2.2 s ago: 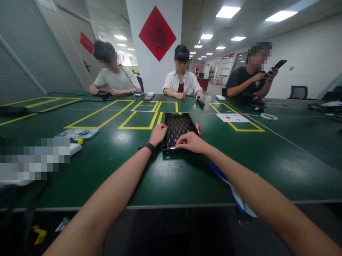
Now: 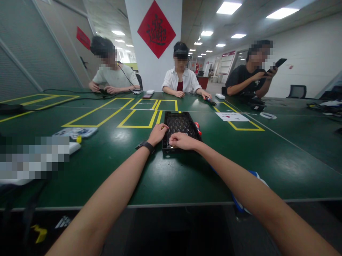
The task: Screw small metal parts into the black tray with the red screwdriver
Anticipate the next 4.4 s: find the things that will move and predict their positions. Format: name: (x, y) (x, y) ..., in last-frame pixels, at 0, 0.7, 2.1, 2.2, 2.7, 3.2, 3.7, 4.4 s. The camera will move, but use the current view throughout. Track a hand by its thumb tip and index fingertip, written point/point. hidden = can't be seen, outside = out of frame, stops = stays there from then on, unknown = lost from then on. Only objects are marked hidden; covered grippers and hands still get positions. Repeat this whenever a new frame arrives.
red and black screwdriver: (198, 129) (198, 126) (196, 117) (196, 116) (197, 117) (196, 117) (193, 116) (193, 116)
left hand: (165, 129)/(169, 129) (166, 135)/(169, 132) (170, 137)/(175, 134) (170, 137)/(175, 133) (169, 137)/(174, 134) (179, 137)/(177, 135) (180, 139)/(178, 136) (179, 138)/(179, 138)
right hand: (171, 144)/(172, 146) (198, 131)/(202, 136) (194, 116)/(190, 120) (195, 116)/(191, 120) (196, 116)/(191, 120) (195, 117)/(190, 119) (189, 119)/(186, 120) (188, 120)/(184, 119)

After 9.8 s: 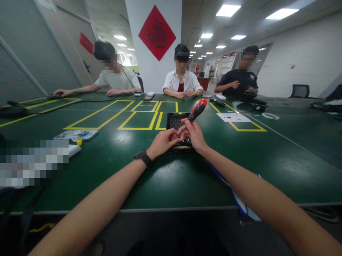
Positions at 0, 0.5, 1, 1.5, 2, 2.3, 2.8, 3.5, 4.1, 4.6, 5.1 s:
red and black screwdriver: (192, 117) (190, 114) (193, 115) (190, 115) (190, 117) (190, 117) (189, 116) (191, 117) (196, 119) (194, 121) (202, 120)
left hand: (181, 140)/(178, 138) (181, 139)/(180, 137) (179, 138)/(179, 139) (180, 139)/(179, 141) (179, 140)/(179, 139) (179, 140)/(178, 139) (180, 139)/(177, 138) (180, 140)/(178, 139) (174, 133)/(175, 131) (173, 133)/(174, 130) (175, 137)/(176, 131)
right hand: (189, 122)/(184, 122) (188, 121)/(183, 120) (189, 121)/(184, 119) (187, 122)/(182, 120) (186, 123)/(182, 120) (186, 123)/(181, 120) (187, 122)/(182, 119) (189, 121)/(183, 120) (190, 121)/(189, 122) (187, 123)/(187, 123) (196, 119)/(194, 122)

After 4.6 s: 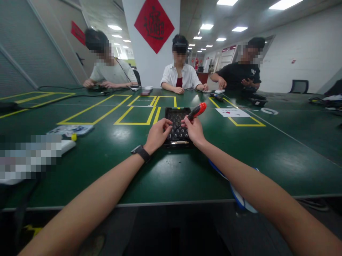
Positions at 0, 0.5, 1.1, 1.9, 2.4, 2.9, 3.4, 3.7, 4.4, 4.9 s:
red and black screwdriver: (192, 115) (200, 114) (200, 112) (196, 113) (193, 113) (205, 107) (204, 108) (205, 108) (207, 108) (213, 113)
left hand: (171, 127)/(172, 124) (173, 131)/(174, 126) (172, 130)/(175, 129) (172, 130)/(175, 130) (172, 130)/(176, 129) (174, 128)/(177, 131) (178, 131)/(184, 136) (178, 132)/(184, 136) (179, 132)/(183, 138) (166, 130)/(168, 123)
right hand: (185, 117)/(186, 117) (195, 112)/(192, 116) (193, 114)/(190, 114) (187, 118)/(186, 115) (185, 118)/(184, 115) (200, 111)/(198, 115) (199, 112)/(197, 116) (201, 111)/(198, 115) (201, 111)/(199, 115) (208, 111)/(207, 113)

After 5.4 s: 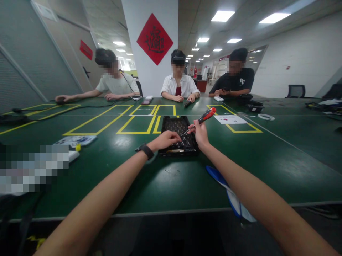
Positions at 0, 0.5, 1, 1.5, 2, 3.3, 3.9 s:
left hand: (179, 141)/(180, 142) (178, 140)/(179, 145) (177, 140)/(178, 146) (178, 141)/(177, 147) (180, 145)/(177, 146) (180, 149)/(177, 148) (178, 142)/(174, 139)
right hand: (197, 120)/(196, 123) (198, 122)/(197, 124) (195, 124)/(196, 124) (193, 125)/(194, 124) (191, 126)/(192, 125) (196, 125)/(196, 126) (198, 122)/(197, 124)

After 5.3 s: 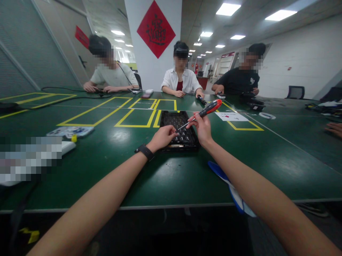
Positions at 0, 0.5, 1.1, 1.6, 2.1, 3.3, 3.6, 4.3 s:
left hand: (178, 135)/(174, 135) (178, 134)/(175, 135) (177, 136)/(175, 136) (180, 139)/(180, 135) (182, 132)/(181, 135) (183, 132)/(182, 143) stops

